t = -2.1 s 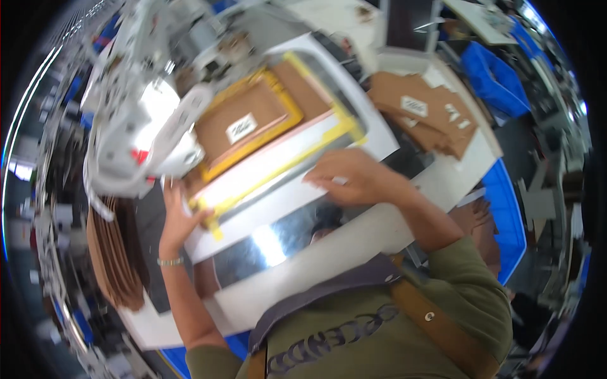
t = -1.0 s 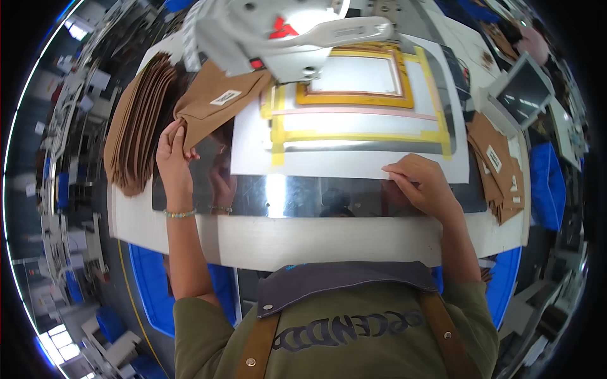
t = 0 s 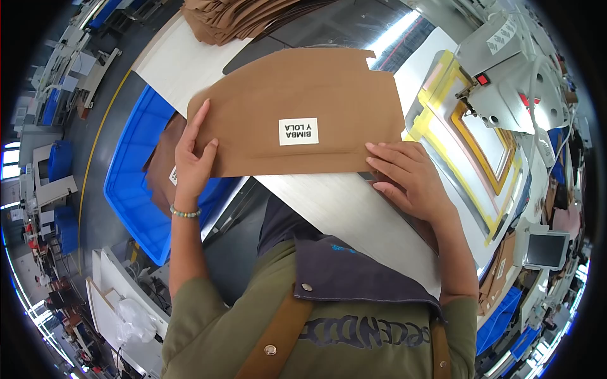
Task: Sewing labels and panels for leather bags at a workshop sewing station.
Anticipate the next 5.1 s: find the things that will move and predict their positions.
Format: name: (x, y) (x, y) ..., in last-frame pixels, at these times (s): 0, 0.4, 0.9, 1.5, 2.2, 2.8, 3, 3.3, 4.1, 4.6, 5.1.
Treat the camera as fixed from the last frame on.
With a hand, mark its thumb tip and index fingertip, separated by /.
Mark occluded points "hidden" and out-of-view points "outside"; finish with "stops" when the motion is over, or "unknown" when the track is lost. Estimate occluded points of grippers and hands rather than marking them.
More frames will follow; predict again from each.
brown panel with sewn labeled pocket: (296, 114) (309, 112) (303, 112) (283, 117) (167, 174) (183, 164) (183, 164) (183, 164) hidden hidden hidden
thin white strip: (442, 161) (442, 161) (442, 161) (442, 161) (442, 161) (442, 161) (442, 161) (442, 161) (442, 161) (429, 151) (441, 166)
left hand: (219, 143)/(211, 104) (233, 120)/(227, 88) (271, 142)/(255, 96) (227, 106)/(218, 105) (148, 189)/(129, 189) (179, 157)/(167, 160) (149, 132)/(137, 131) (218, 49)/(220, 29) (443, 156)/(453, 148) (439, 154)/(440, 141) (439, 140)/(434, 137)
right hand: (377, 186)/(373, 160) (367, 178)/(363, 145) (331, 155)/(334, 104) (369, 152)/(359, 109) (393, 152)/(384, 125) (412, 255)/(403, 183) outside (475, 278)/(492, 256) (474, 195)/(477, 181) (453, 190)/(456, 171) (492, 214)/(498, 202)

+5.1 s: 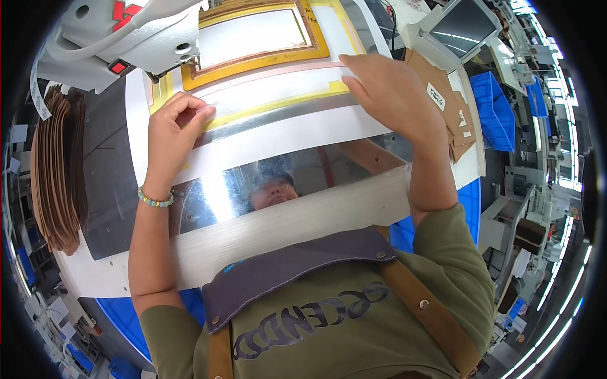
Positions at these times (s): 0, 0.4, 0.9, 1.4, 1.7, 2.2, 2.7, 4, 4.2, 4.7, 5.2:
thin white strip: (270, 96) (269, 100) (239, 100) (291, 73) (268, 81) (248, 47) (247, 38) (249, 36) (248, 34) (253, 29) hidden
left hand: (209, 111)/(204, 115) (210, 108)/(211, 101) (212, 108)/(211, 103) (197, 115)/(189, 90) (203, 120)/(190, 88) (201, 114)/(191, 85) (202, 114)/(190, 86) (202, 114)/(191, 87) (203, 113)/(192, 87) (205, 113)/(192, 87) (210, 112)/(197, 85)
right hand: (343, 80)/(338, 61) (319, 103)/(309, 69) (228, 100)/(223, 90) (240, 47)/(238, 48) (217, 62)/(215, 61) (269, 43)/(260, 37) (303, 35)/(290, 36) (299, 41)/(304, 42) (303, 41)/(304, 43) (307, 26)/(301, 29) (219, 54)/(203, 59)

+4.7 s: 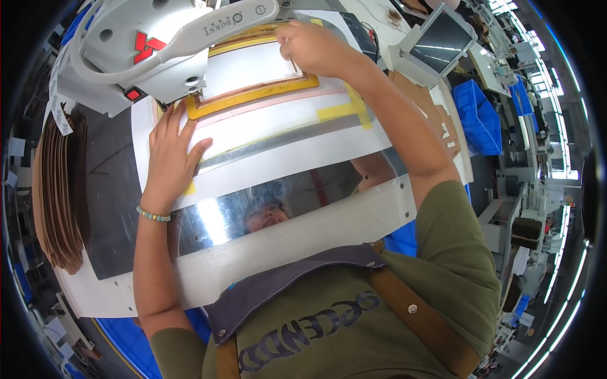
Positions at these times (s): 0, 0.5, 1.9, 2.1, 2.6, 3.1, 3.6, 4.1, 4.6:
plain brown panel: hidden hidden (42, 167) (42, 163) (55, 198) (123, 191) (122, 181) (174, 114) (254, 68)
left hand: (207, 140)/(194, 115) (211, 139)/(198, 113) (38, 192)/(38, 187) (40, 189)/(41, 183) (79, 227)/(76, 212) (124, 271)/(118, 262) (108, 268)/(105, 259) (118, 185)/(116, 174) (172, 140)/(180, 123)
right hand: (297, 56)/(292, 59) (219, 84)/(203, 89) (340, 66)/(327, 59) (340, 68)/(327, 61) (317, 77)/(304, 74) (202, 172)/(190, 167) (200, 161)/(193, 162) (274, 108)/(275, 108) (350, 93)/(347, 81)

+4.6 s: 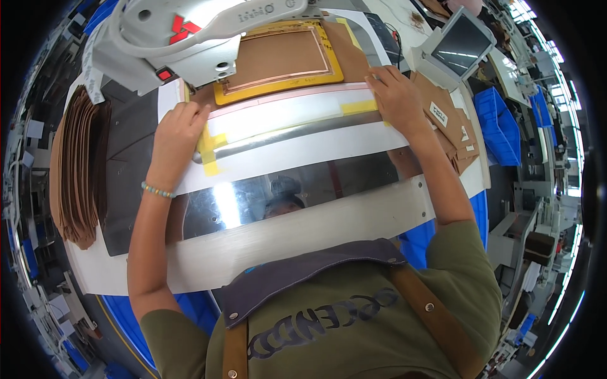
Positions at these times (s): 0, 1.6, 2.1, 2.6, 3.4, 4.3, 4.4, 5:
plain brown panel: (280, 61) (269, 64) (342, 57) stops
small brown pocket piece with label: (437, 112) (437, 112) (437, 112) (437, 112) (435, 101) (326, 34) (302, 37) (267, 64)
left hand: (197, 125)/(205, 109) (200, 144)/(196, 111) (192, 143)/(192, 112) (192, 141)/(192, 110) (183, 136)/(184, 106) (185, 101)/(185, 93) (191, 97)/(191, 87) (215, 89)/(230, 71)
right hand: (372, 90)/(370, 78) (366, 104)/(364, 79) (359, 105)/(361, 80) (359, 106)/(361, 82) (443, 85)/(443, 85) (334, 34)/(331, 29) (307, 34)/(306, 32) (269, 64)/(262, 61)

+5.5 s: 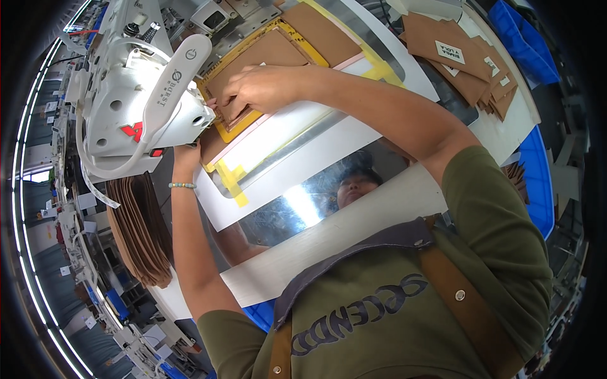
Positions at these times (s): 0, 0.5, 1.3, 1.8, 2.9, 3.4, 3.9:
left hand: (206, 125)/(208, 113) (199, 126)/(195, 116) (215, 103)/(216, 89) (198, 119)/(198, 109) (216, 104)/(219, 87) (217, 107)/(210, 80) (216, 115)/(217, 91)
right hand: (253, 104)/(238, 119) (251, 102)/(239, 114) (247, 101)/(241, 106) (243, 100)/(238, 103) (251, 104)/(239, 118) stops

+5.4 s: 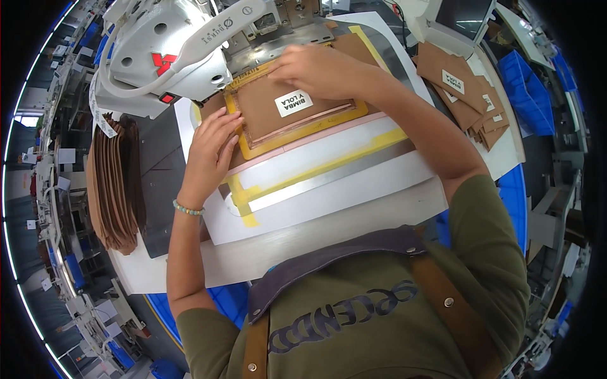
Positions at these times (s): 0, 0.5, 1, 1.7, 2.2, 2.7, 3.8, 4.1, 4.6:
plain brown panel: (296, 102) (294, 97) (287, 99) (273, 106) (250, 115) (229, 126) (211, 133) stops
small brown pocket piece with label: (293, 99) (292, 98) (290, 98) (273, 104) (250, 113) (229, 125) (206, 132) (205, 132) (204, 127)
left hand: (233, 138)/(240, 119) (268, 130)/(272, 102) (275, 127)/(273, 99) (275, 125)/(271, 99) (275, 124)/(272, 99) (259, 122)/(257, 101) (242, 163)/(246, 133) (240, 164)/(247, 135) (236, 151)/(243, 125)
right hand: (292, 82)/(277, 80) (342, 84)/(323, 68) (344, 82)/(323, 66) (325, 84)/(307, 72) (297, 93)/(284, 85) (272, 102)/(263, 96) (279, 147)/(252, 142) (278, 150)/(252, 146) (274, 144)/(250, 139)

